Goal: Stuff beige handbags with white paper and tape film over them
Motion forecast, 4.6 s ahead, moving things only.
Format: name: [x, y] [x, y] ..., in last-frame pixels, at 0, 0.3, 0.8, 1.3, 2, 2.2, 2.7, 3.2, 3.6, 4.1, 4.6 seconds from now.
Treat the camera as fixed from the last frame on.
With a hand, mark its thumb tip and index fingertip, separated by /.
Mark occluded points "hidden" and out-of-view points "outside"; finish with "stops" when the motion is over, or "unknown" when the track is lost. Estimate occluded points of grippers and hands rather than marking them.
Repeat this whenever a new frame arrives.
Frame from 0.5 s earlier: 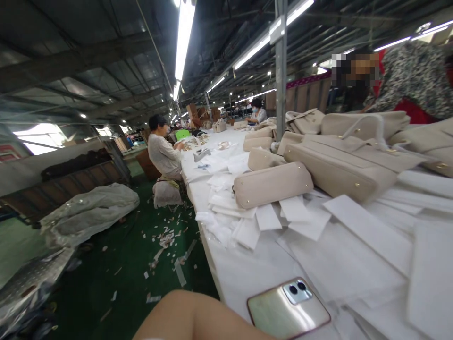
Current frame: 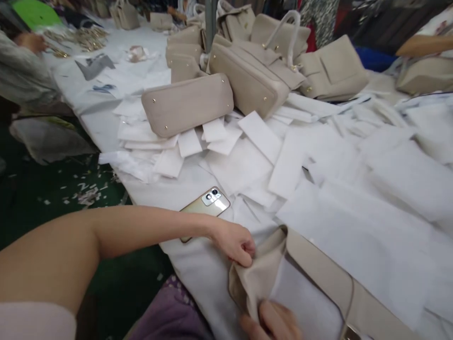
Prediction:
beige handbag with gold clasp: [322, 307] [319, 300] [318, 310] [316, 312] [319, 316] [319, 312] [312, 322] [300, 338] outside outside outside
left hand: [243, 265]/[240, 263] [238, 254]/[238, 256] [235, 250]/[235, 254] [228, 263]/[231, 256] [241, 263]/[232, 259] [243, 259]/[237, 258] [243, 245]/[232, 254] [221, 263]/[223, 256] [227, 241]/[235, 234] [252, 292]/[254, 293] [268, 332]/[262, 305]

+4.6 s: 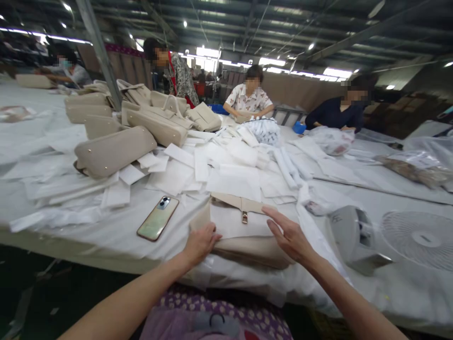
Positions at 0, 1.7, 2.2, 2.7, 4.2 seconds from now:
rolled white foam tube: hidden hidden [296, 158] hidden [246, 252]
left hand: [219, 234]/[214, 230] [241, 253]/[258, 249] unknown
right hand: [267, 222]/[259, 211] [253, 260]/[251, 234] [298, 173]/[294, 171] unknown

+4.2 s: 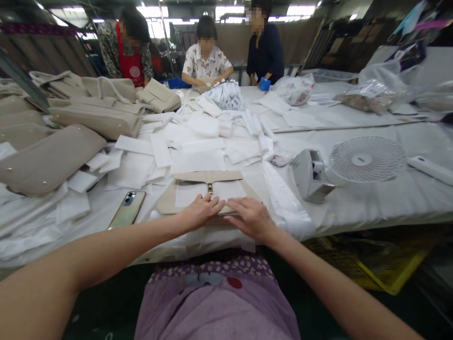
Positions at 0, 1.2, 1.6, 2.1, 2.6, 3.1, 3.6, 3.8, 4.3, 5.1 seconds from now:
large white foam sheet: [199, 161] [203, 160] [189, 133] [123, 137] stops
rolled white foam tube: [216, 217] hidden [160, 220] stops
translucent film strip: hidden hidden hidden hidden [231, 158] [232, 156] [240, 151] [236, 153] [224, 159] [232, 186]
left hand: [215, 211]/[224, 202] [235, 216]/[233, 193] [234, 216]/[233, 191] [230, 208]/[235, 196] [235, 223]/[237, 196] [233, 217]/[237, 198] [234, 218]/[238, 200] [235, 220]/[238, 200] [236, 218]/[237, 196] [233, 215]/[232, 199]
right hand: [225, 220]/[221, 210] [229, 159]/[234, 158] [203, 134]/[207, 138] [223, 154]/[230, 155] [226, 158]/[228, 157] [226, 149]/[229, 148] [234, 141]/[236, 140] [234, 139]/[236, 138] [219, 148]/[219, 147] [239, 202]/[230, 200]

